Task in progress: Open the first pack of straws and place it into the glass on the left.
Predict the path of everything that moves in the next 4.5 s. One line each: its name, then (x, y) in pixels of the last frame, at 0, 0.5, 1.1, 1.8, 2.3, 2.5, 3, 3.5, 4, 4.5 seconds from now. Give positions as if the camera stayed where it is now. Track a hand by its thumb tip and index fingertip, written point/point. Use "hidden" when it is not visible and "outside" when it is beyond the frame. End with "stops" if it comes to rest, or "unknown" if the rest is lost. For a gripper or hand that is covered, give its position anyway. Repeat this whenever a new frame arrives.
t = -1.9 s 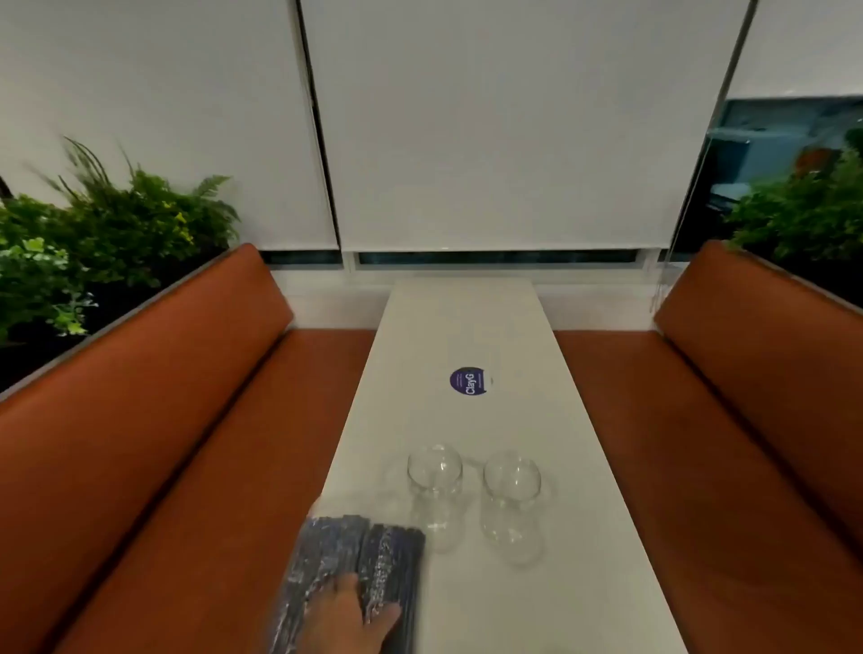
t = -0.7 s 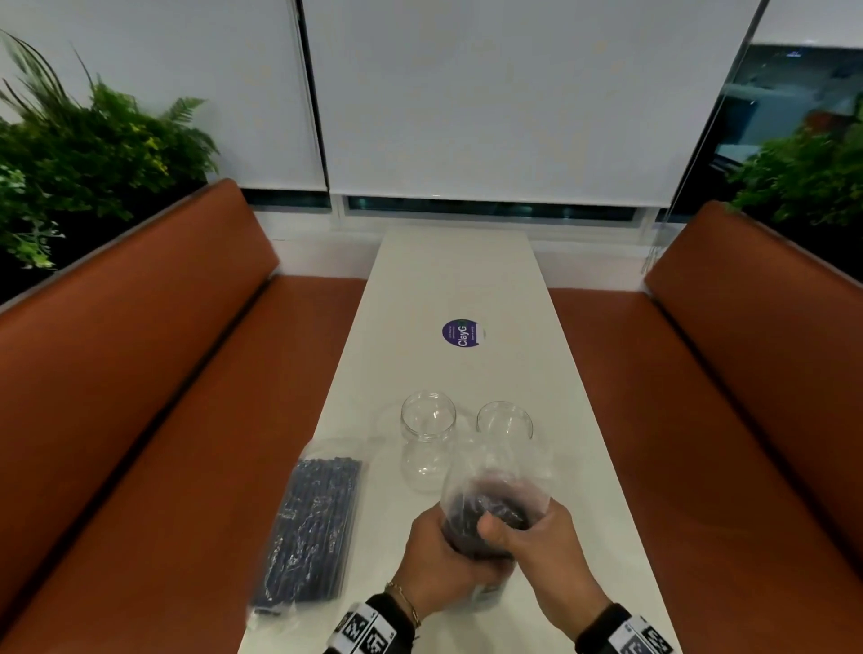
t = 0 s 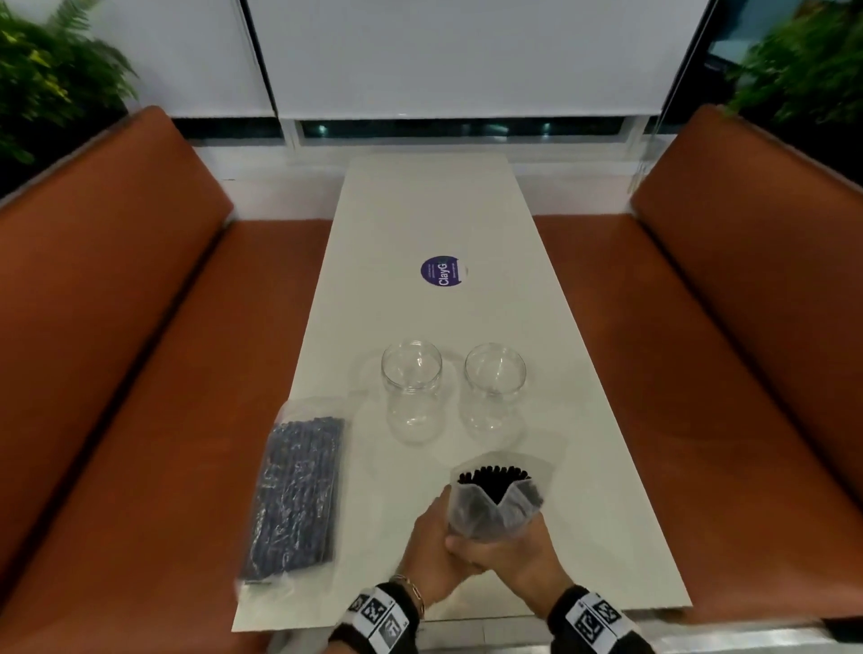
bundle of thin black straws: (492, 510) (495, 518) (495, 498) (355, 355) (371, 349) (370, 344) (371, 328) (394, 361) (400, 360) (405, 364)
narrow clear plastic bag: (494, 512) (493, 530) (475, 519) (333, 348) (360, 328) (357, 314) (353, 282) (382, 236) (200, 179) (363, 426)
clear glass jar: (413, 384) (413, 384) (413, 384) (413, 384) (398, 371) (400, 373) (396, 379) (396, 400) (402, 404) (410, 416)
left hand: (493, 559)/(485, 519) (536, 542)/(491, 479) (504, 546)/(489, 506) (308, 398)/(322, 352) (342, 368)/(348, 331) (358, 357)/(378, 288) (344, 282)/(332, 289) (400, 204)/(368, 228) (50, 89)/(93, 144) (261, 391)/(283, 414)
right hand: (446, 545)/(470, 525) (465, 534)/(459, 520) (581, 492)/(561, 428) (401, 390)/(400, 285) (375, 392)/(386, 339) (379, 391)/(393, 345) (380, 391)/(394, 346) (370, 400)/(403, 346) (377, 391)/(440, 302) (470, 374)/(467, 395)

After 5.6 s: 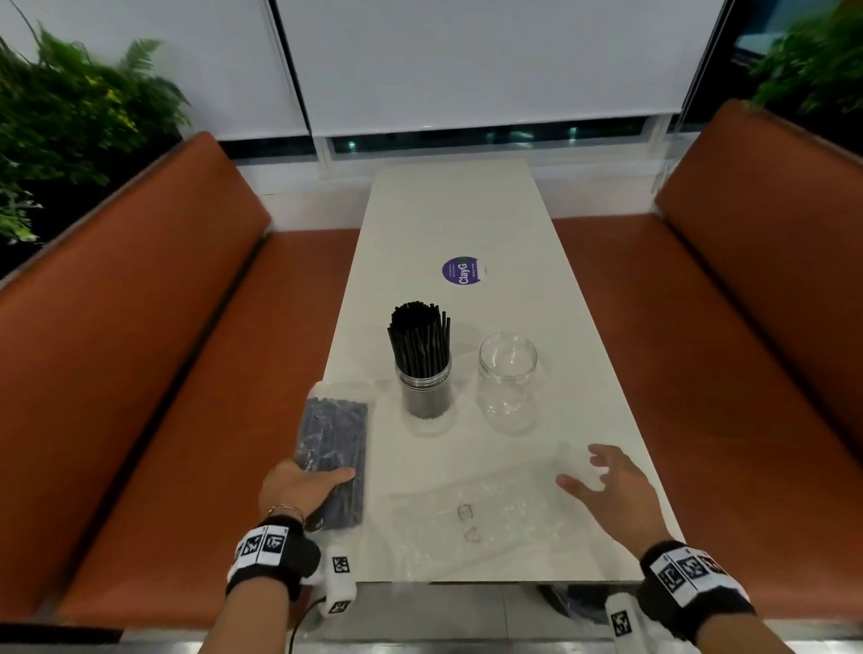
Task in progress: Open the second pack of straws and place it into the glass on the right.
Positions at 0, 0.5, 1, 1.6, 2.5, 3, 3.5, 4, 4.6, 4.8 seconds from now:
bundle of thick black straws: (332, 461) (369, 457) (510, 465) (495, 461) (527, 485) (489, 478) (496, 483) (501, 457) (499, 449) (500, 449)
wide clear zip bag: (332, 456) (374, 430) (505, 438) (487, 451) (527, 485) (476, 474) (492, 485) (498, 474) (488, 468) (487, 468)
left hand: (360, 470)/(313, 475) (395, 502)/(360, 446) (488, 488)/(454, 385) (447, 402)/(432, 398) (550, 415)/(551, 420) (379, 423)/(379, 424) (508, 541)/(493, 444) (538, 504)/(507, 461) (530, 493)/(492, 454) (520, 501)/(491, 456)
right hand: (558, 478)/(590, 452) (511, 450)/(513, 415) (540, 431)/(533, 404) (569, 425)/(566, 403) (557, 427)/(558, 425) (566, 437)/(562, 432) (492, 545)/(487, 454) (482, 487)/(492, 458) (552, 442)/(568, 408) (563, 469)/(561, 448)

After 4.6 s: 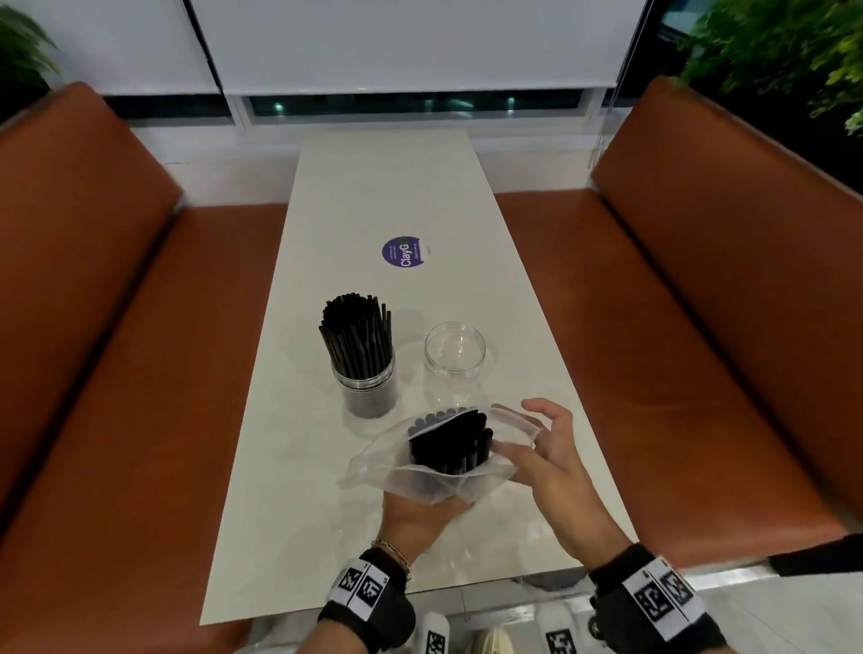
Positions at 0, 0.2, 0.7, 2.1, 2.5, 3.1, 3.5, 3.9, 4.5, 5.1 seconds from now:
bundle of thick black straws: (449, 448) (450, 448) (459, 459) (456, 466) (460, 475) (382, 405) (389, 386) (424, 380) (462, 366) (478, 350)
wide clear zip bag: (438, 472) (436, 472) (430, 480) (434, 492) (425, 504) (353, 443) (358, 414) (407, 389) (456, 366) (475, 346)
clear glass jar: (454, 364) (454, 364) (454, 364) (454, 364) (454, 364) (454, 364) (448, 358) (468, 372) (493, 376) (497, 371)
left hand: (482, 495)/(441, 453) (472, 503)/(441, 457) (474, 513)/(449, 477) (470, 517)/(442, 479) unknown
right hand: (503, 444)/(519, 408) (516, 472)/(513, 454) (468, 514)/(454, 398) (512, 488)/(482, 427) (442, 532)/(448, 460) (461, 415)/(474, 345) (435, 390)/(449, 310) (467, 413)/(473, 328) (465, 404)/(466, 328) (457, 385)/(463, 341)

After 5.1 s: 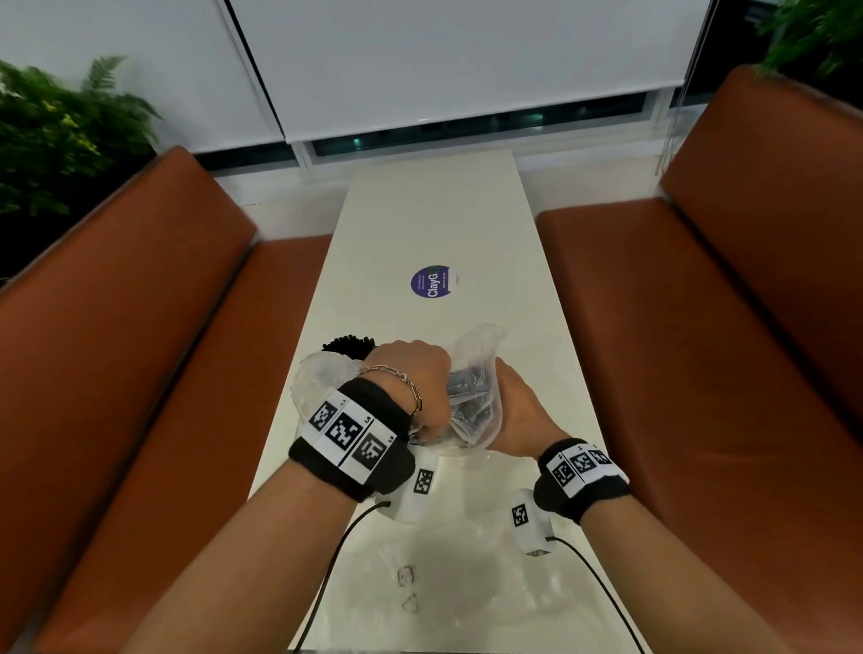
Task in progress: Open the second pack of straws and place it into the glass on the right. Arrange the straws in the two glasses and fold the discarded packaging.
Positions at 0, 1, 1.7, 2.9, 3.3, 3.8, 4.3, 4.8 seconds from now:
bundle of thick black straws: (458, 402) (434, 401) (406, 394) (465, 407) (470, 399) stops
wide clear zip bag: (456, 398) (424, 387) (379, 389) (380, 317) (258, 406) (266, 495) (322, 534) (387, 651)
clear glass jar: (492, 421) (477, 422) (462, 444) stops
left hand: (425, 434)/(431, 390) (414, 409)/(411, 366) (393, 435)/(385, 334) (469, 319)/(448, 232) (270, 379)/(280, 305) (258, 506)/(263, 383) (249, 503)/(284, 492) (324, 557)/(340, 528)
right hand: (447, 434)/(459, 386) (445, 454)/(444, 379) (444, 455)/(446, 393) (442, 448)/(465, 394) (461, 443)/(505, 332) (434, 473)/(442, 463) (435, 575)/(425, 549) (525, 552)/(493, 573)

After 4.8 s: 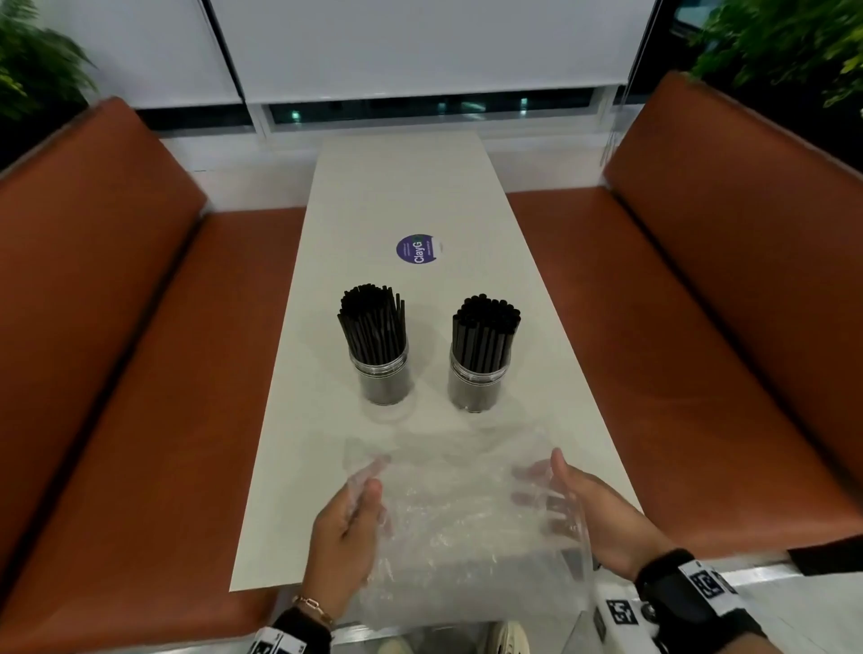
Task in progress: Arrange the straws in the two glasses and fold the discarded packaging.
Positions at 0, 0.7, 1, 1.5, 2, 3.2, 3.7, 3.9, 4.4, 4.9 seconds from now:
bundle of thin black straws: (376, 333) (376, 333) (376, 333) (376, 333) (376, 333) (376, 333) (376, 333) (358, 323) (367, 324) (371, 316)
bundle of thick black straws: (483, 342) (483, 342) (483, 342) (465, 324) (455, 315) (447, 316) (462, 313) stops
wide clear zip bag: (465, 526) (431, 493) (401, 448) stops
clear glass jar: (476, 384) (476, 384) (476, 379) (456, 357) (457, 348) (445, 328) stops
left hand: (371, 479)/(382, 453) (357, 467)/(332, 463) (355, 450)/(307, 431) (476, 400)/(435, 353) (489, 363)/(450, 328) (461, 400)/(425, 366) (411, 369)/(334, 331) (395, 368)/(361, 336) (406, 365)/(361, 334) (418, 351)/(367, 325)
right hand: (551, 455)/(520, 479) (494, 450)/(511, 440) (464, 389)/(514, 347) (445, 360)/(477, 321) (423, 317)/(442, 262) (420, 312)/(429, 284) (348, 329)/(363, 265) (324, 335)/(351, 271) (350, 309)/(357, 289) (348, 302)/(363, 272)

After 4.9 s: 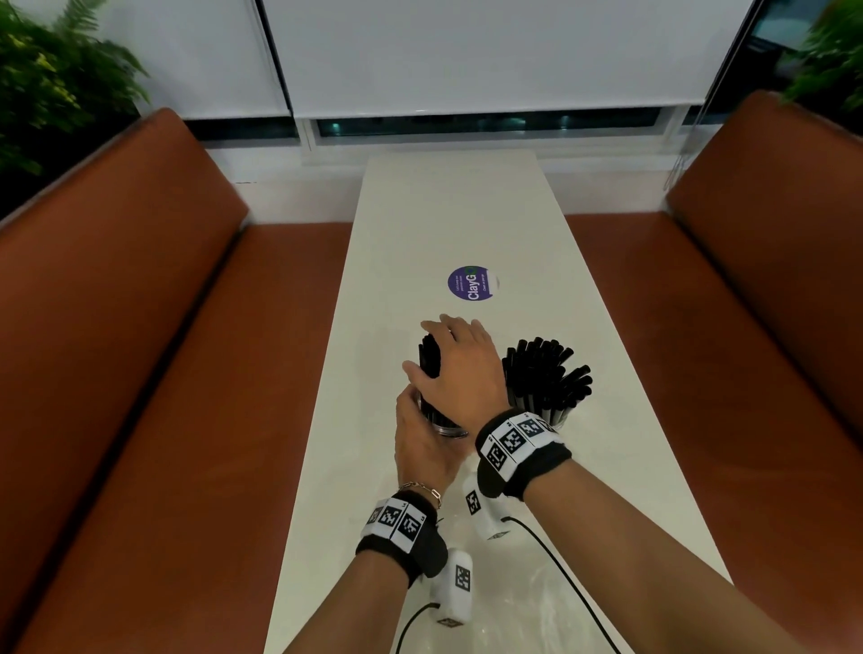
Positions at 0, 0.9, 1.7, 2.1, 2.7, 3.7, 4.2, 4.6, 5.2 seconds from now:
bundle of thin black straws: (431, 378) (450, 385) stops
narrow clear plastic bag: (473, 605) (473, 605) (473, 605) (473, 605) (473, 605) (473, 605) (473, 605) (486, 611) (477, 645)
wide clear zip bag: (485, 573) (485, 573) (485, 573) (485, 573) (485, 573) (485, 573) (485, 573) (486, 615) (476, 649)
left hand: (486, 425)/(424, 385) (496, 501)/(480, 464) (579, 410)/(513, 382) (581, 428)/(515, 383) (572, 433)/(513, 391) (569, 445)/(488, 400) (389, 501)/(360, 500) (398, 540)/(364, 559) (375, 556)/(353, 548)
right hand: (407, 362)/(425, 325) (516, 431)/(590, 375) (504, 370)/(570, 333) (506, 366)/(529, 334) (525, 395)/(511, 338) (539, 388)/(533, 312) (580, 532)/(603, 504) (554, 558)/(564, 545) (561, 562)/(572, 563)

